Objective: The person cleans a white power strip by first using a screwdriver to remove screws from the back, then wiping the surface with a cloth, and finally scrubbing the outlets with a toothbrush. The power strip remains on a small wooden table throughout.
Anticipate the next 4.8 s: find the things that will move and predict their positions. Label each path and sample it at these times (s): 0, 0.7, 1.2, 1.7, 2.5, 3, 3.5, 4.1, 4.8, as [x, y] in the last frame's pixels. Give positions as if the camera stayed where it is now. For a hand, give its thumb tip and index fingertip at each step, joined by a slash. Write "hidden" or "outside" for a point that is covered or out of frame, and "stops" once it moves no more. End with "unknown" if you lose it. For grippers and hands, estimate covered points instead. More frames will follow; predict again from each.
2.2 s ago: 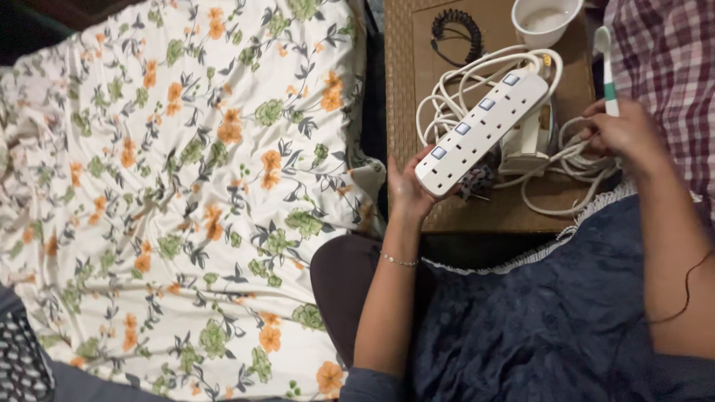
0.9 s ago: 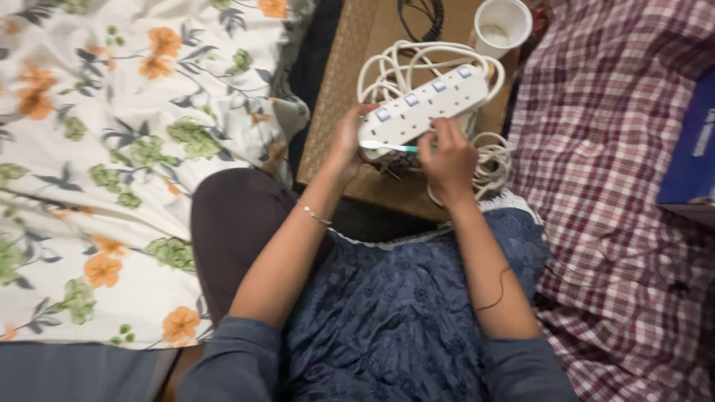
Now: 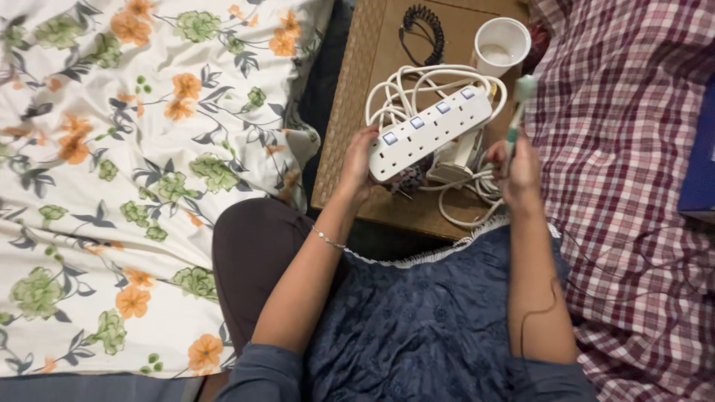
white and green toothbrush: [513, 132] [433, 169] [433, 160] [448, 163] [439, 163] [440, 164] [454, 158] [455, 151] [456, 153]
left hand: [374, 135]/[382, 126] [377, 139]/[382, 127] [374, 135]/[378, 125] [368, 134]/[375, 125] [363, 135]/[371, 123] [383, 146]/[381, 134] [389, 150]/[381, 136] [395, 148]/[382, 136] [389, 144]/[382, 137]
right hand: [528, 127]/[503, 157] [448, 156]/[452, 163] [440, 149]/[448, 159] [463, 150]/[467, 160] [452, 151]/[459, 160] [453, 149]/[462, 165] [470, 148]/[479, 154] [469, 138]/[473, 149] [469, 135]/[480, 123]

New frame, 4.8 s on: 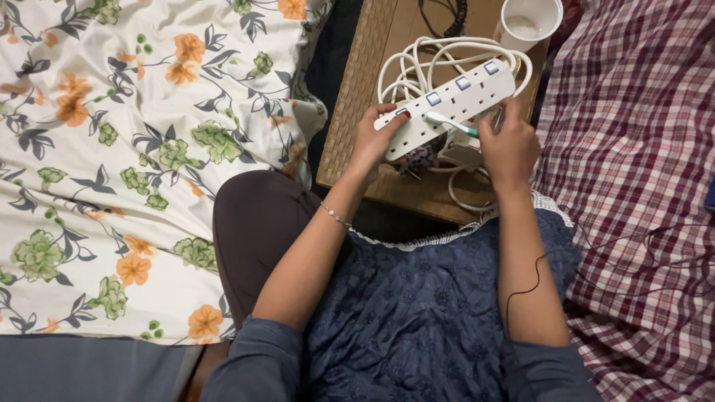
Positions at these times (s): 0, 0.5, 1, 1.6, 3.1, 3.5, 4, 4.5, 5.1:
white power strip with cord: [446, 108] [446, 108] [445, 106] [432, 101] [459, 112] stops
white and green toothbrush: [474, 133] [492, 136] [486, 135] [500, 124] [484, 144] [485, 145] [490, 128] [497, 151] [512, 140]
left hand: [406, 118]/[397, 110] [403, 115]/[395, 108] [400, 114]/[394, 108] [400, 118]/[396, 108] [422, 159]/[412, 106] [421, 154]/[416, 109] [424, 156]/[415, 111] stops
right hand: [490, 115]/[502, 103] [504, 124]/[517, 109] [496, 119]/[512, 110] [526, 105]/[525, 108] [498, 134]/[505, 136] [501, 139]/[510, 132] [503, 121]/[513, 112] [507, 137]/[517, 126] [528, 120]/[534, 111]

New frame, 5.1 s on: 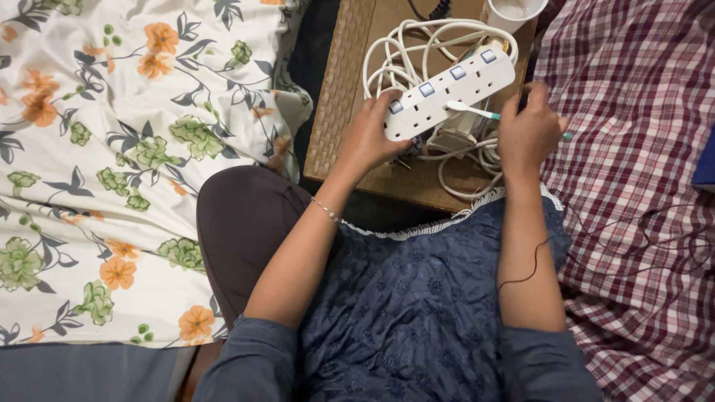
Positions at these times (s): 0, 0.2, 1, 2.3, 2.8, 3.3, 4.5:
white and green toothbrush: [503, 118] [502, 120] [503, 122] [523, 124] [529, 123] [518, 125] [479, 118]
right hand: [519, 97]/[525, 87] [515, 98]/[530, 84] [519, 97]/[530, 89] [538, 102]/[554, 95] [547, 102]/[553, 103] [533, 101]/[529, 111] [493, 103]/[498, 110]

